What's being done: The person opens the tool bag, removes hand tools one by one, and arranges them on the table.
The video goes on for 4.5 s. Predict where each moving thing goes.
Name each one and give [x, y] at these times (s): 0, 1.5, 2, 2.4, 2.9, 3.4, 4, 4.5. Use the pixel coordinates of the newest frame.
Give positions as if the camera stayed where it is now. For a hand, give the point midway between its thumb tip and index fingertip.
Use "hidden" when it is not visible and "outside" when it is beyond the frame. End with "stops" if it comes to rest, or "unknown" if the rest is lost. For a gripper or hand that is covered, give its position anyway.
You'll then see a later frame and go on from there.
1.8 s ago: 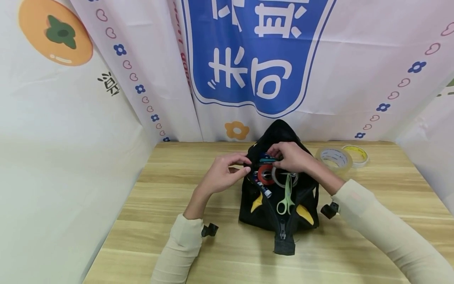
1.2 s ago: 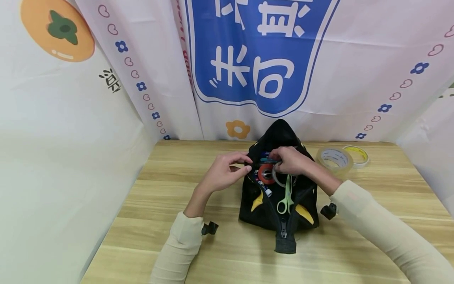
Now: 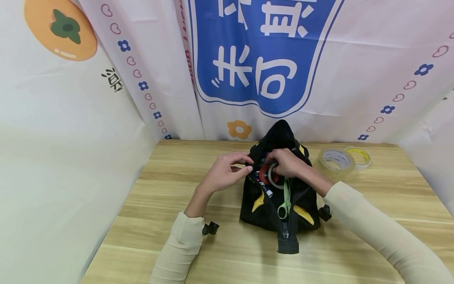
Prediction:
white tape roll: [279, 175] [302, 157] [333, 157] [355, 164] [371, 169] [375, 173] [377, 177] [369, 181]
right hand: [264, 167] [300, 145] [334, 148] [354, 157] [369, 162] [374, 167] [378, 170] [372, 175]

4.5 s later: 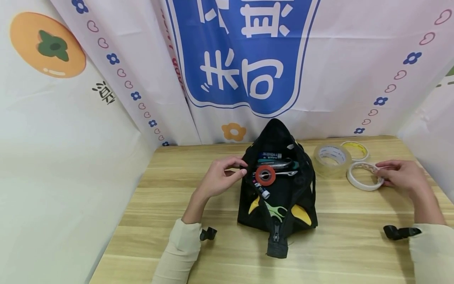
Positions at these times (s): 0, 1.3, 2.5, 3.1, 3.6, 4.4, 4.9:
right hand: [368, 170] [337, 144] [273, 145] [260, 155] [258, 162] [256, 168] [256, 168]

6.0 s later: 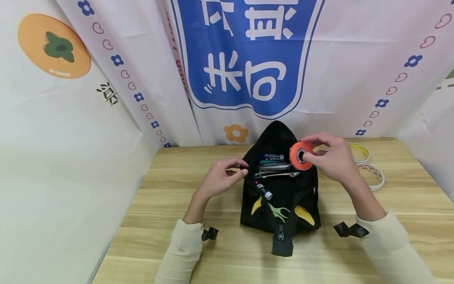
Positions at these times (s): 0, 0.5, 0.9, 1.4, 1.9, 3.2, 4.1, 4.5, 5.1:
red tape roll: [302, 156] [319, 158] [337, 156] [363, 158] [383, 156] [389, 167] stops
right hand: [296, 148] [312, 151] [330, 150] [356, 150] [379, 148] [389, 160] [346, 137] [312, 137] [278, 148]

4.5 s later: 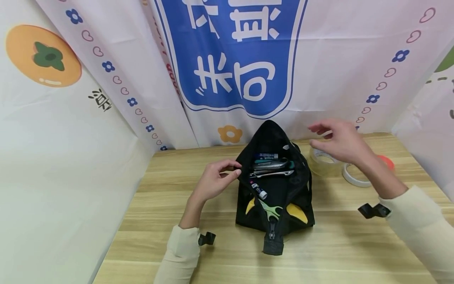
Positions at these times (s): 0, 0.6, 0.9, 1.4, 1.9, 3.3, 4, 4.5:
silver utility knife: [273, 166] [273, 166] [273, 166] [273, 166] [273, 166] [268, 167] [273, 160] [302, 158]
right hand: [302, 136] [269, 147] [262, 150] [257, 155] [254, 157] [256, 166] [261, 160] [290, 158]

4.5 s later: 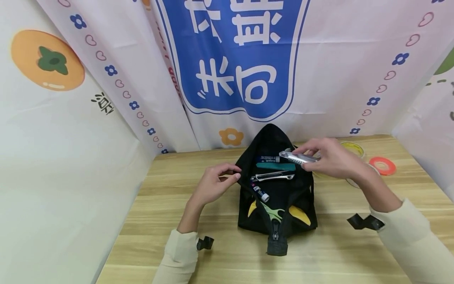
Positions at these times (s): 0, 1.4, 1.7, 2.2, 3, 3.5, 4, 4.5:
silver utility knife: [305, 160] [343, 188] [344, 194] [342, 202] [336, 205] stops
right hand: [292, 160] [324, 182] [325, 186] [324, 191] [312, 170] [285, 157] [265, 162] [260, 164]

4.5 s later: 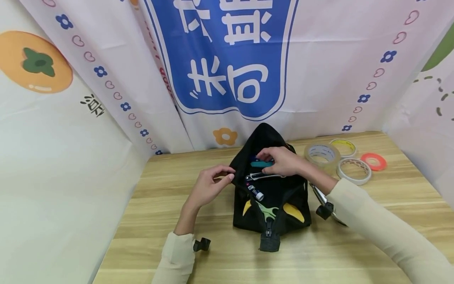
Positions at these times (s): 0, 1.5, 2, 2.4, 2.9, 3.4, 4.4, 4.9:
black and silver utility knife: [266, 175] [262, 176] [261, 173] [266, 166] [268, 160] [286, 156] [331, 177] [338, 187]
right hand: [253, 163] [247, 175] [248, 173] [252, 162] [254, 149] [271, 143] [312, 164] [319, 174]

